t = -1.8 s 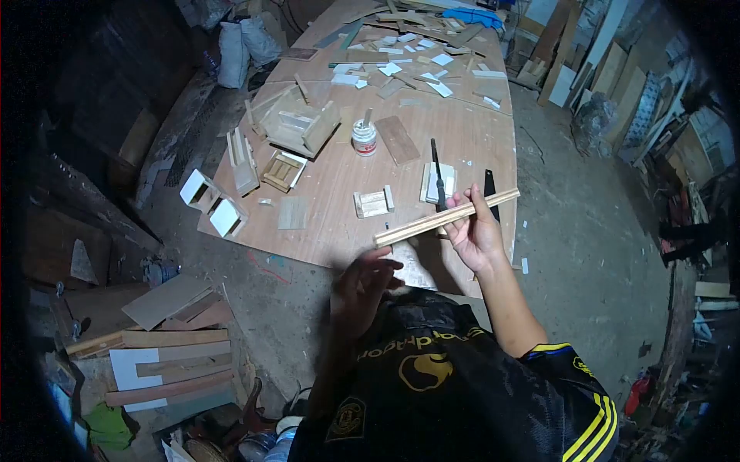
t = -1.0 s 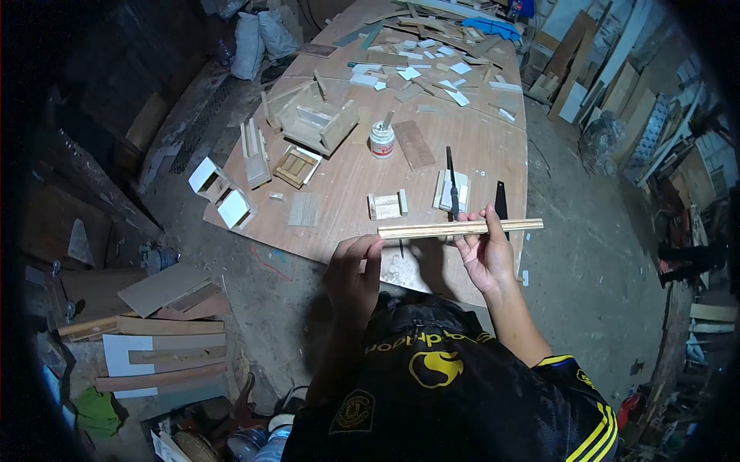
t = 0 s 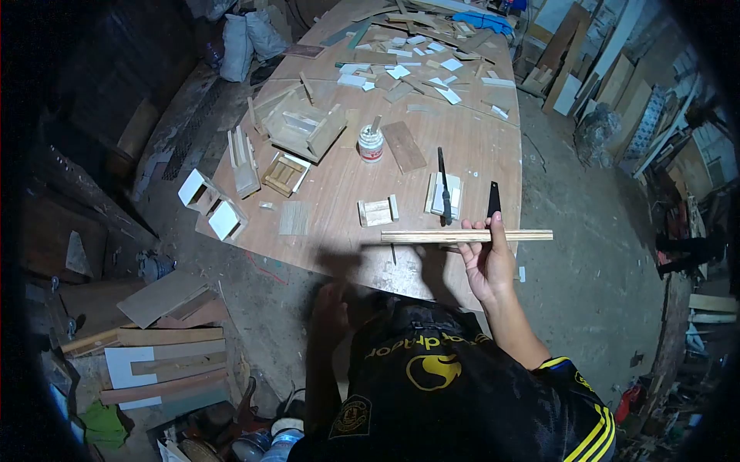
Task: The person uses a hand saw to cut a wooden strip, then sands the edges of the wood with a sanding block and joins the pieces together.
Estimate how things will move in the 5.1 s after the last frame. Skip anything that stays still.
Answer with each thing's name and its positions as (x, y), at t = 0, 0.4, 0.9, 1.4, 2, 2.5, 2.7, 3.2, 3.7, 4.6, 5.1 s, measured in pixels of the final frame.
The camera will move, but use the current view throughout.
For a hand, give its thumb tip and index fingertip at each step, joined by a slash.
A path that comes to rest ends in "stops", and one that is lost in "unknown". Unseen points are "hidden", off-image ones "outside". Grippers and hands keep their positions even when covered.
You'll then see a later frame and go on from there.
long wooden strip: (467, 236) (443, 243) (429, 254) (417, 259) (481, 239) (462, 245) (466, 245) (464, 247) (453, 253) (442, 237) (426, 267)
left hand: (345, 295)/(343, 286) (358, 271)/(350, 262) (342, 278)/(339, 276) (331, 287)/(327, 286) (338, 297)/(342, 298) (355, 312)/(366, 315) (364, 307)/(373, 312) (368, 302)/(371, 303) (355, 312)/(362, 321) (358, 307)/(360, 311) (338, 311)/(340, 308)
right hand: (499, 217)/(489, 222) (479, 216)/(468, 222) (460, 228)/(449, 234) (441, 238)/(434, 239) (493, 220)/(484, 226) (467, 225)/(460, 230) (470, 226)/(463, 233) (465, 229)/(459, 234) (454, 234)/(448, 242) (434, 231)/(434, 226) (417, 272)/(409, 255)

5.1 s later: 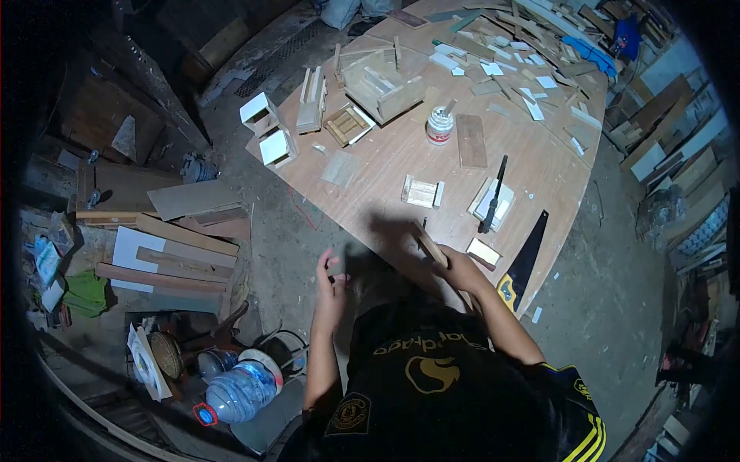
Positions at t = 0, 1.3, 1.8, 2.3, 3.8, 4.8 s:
long wooden strip: (444, 263) (369, 200) (365, 199) (368, 200) stops
left hand: (340, 268)/(344, 266) (337, 198)/(335, 175) (340, 176)/(343, 172) (343, 175)/(345, 172) (342, 177)/(346, 175) (341, 178)/(343, 178)
right hand: (433, 264)/(433, 245) (362, 198)/(370, 193) (357, 197)/(363, 190) (361, 198)/(366, 192) stops

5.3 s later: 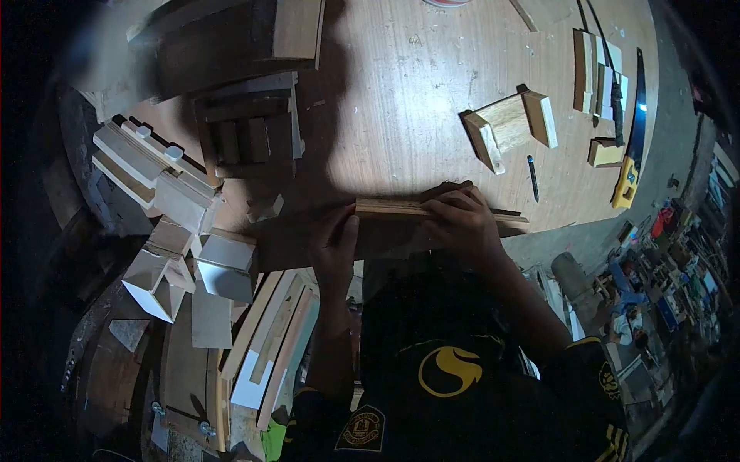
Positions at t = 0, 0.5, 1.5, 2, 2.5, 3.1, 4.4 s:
long wooden strip: (439, 211) (439, 211) (443, 214) (444, 215) (446, 215) (457, 225) (595, 407)
left hand: (354, 219)/(351, 208) (353, 220)/(350, 209) (354, 219)/(352, 207) (356, 218)/(352, 206) (354, 218)/(350, 206) (351, 229)/(340, 213) (537, 426)/(547, 418)
right hand: (431, 225)/(430, 205) (430, 225)/(430, 206) (431, 224)/(433, 203) (432, 225)/(435, 205) (431, 226)/(434, 205) (439, 232)/(442, 207) (551, 425)/(569, 429)

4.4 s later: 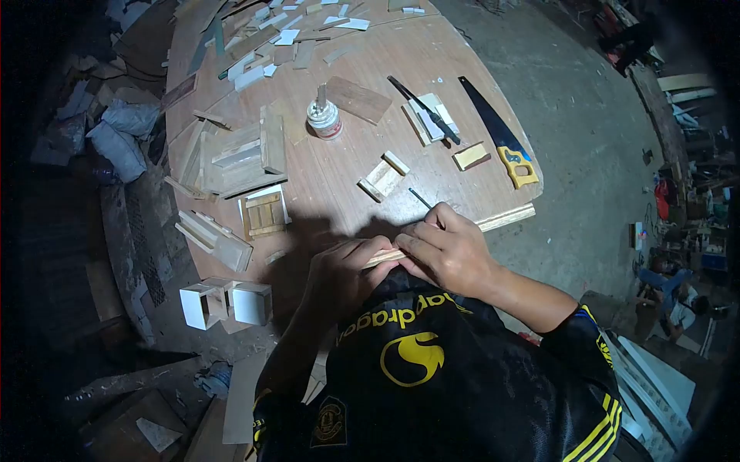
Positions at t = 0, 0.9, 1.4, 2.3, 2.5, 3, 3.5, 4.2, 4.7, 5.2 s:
long wooden strip: (449, 237) (479, 248) (455, 210) (545, 178) (547, 164) (548, 156) stops
hand saw with yellow handle: (499, 133) (499, 133) (496, 131) (529, 121) (569, 137) (528, 164) (521, 170) stops
left hand: (393, 264)/(388, 247) (418, 278)/(411, 257) (421, 266)/(413, 255) (528, 200)/(527, 189) (528, 178)/(528, 171) (530, 168)/(531, 159) stops
right hand: (409, 261)/(403, 240) (438, 275)/(435, 252) (543, 194)/(545, 178) (584, 147)/(585, 146) (607, 155)/(608, 158) (582, 167)/(582, 172) (574, 170)/(576, 173) stops

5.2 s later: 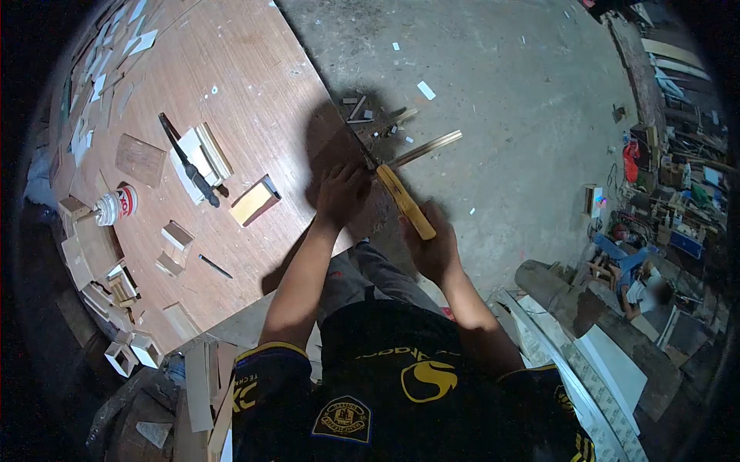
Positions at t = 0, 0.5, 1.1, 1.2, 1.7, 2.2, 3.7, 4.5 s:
hand saw with yellow handle: (382, 170) (382, 171) (383, 170) (382, 170) (381, 169) (380, 171) (432, 252) (472, 227)
right hand: (401, 219)/(412, 219) (402, 222)/(413, 222) (403, 221)/(413, 223) (402, 221)/(411, 222) (404, 219)/(411, 220) (404, 218)/(415, 222) (459, 318)/(471, 323) (499, 313)/(510, 315)

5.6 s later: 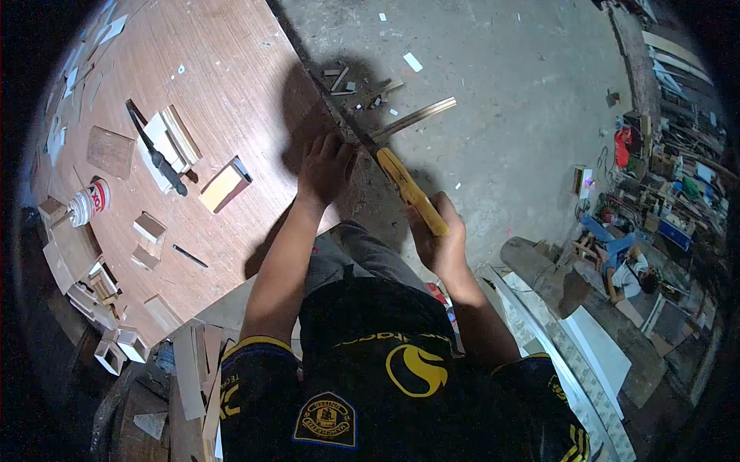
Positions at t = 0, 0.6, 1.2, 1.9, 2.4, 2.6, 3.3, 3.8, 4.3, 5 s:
long wooden strip: (393, 127) (391, 129) (401, 140) (390, 125) (390, 120) (396, 130) (393, 128) (396, 122) stops
hand saw with yellow handle: (379, 154) (368, 147) (413, 223) (407, 211) (408, 210) (412, 209) (404, 197) (411, 201) (395, 187) (400, 191)
left hand: (354, 156)/(353, 146) (351, 154)/(354, 141) (349, 159)/(358, 150) (344, 137)/(337, 128) (330, 125)/(323, 122) (337, 121)/(328, 105) (328, 128)/(311, 109) (359, 114)/(318, 99) (358, 119)/(318, 104) (347, 115)/(320, 97)
right hand: (408, 206)/(419, 209) (395, 199)/(406, 202) (435, 287)/(449, 291) (429, 275)/(439, 276) (428, 276)/(440, 278) (433, 275)/(445, 279) (433, 273)/(448, 272) (440, 274)/(455, 268) (419, 259)/(437, 253) (423, 268)/(443, 262)

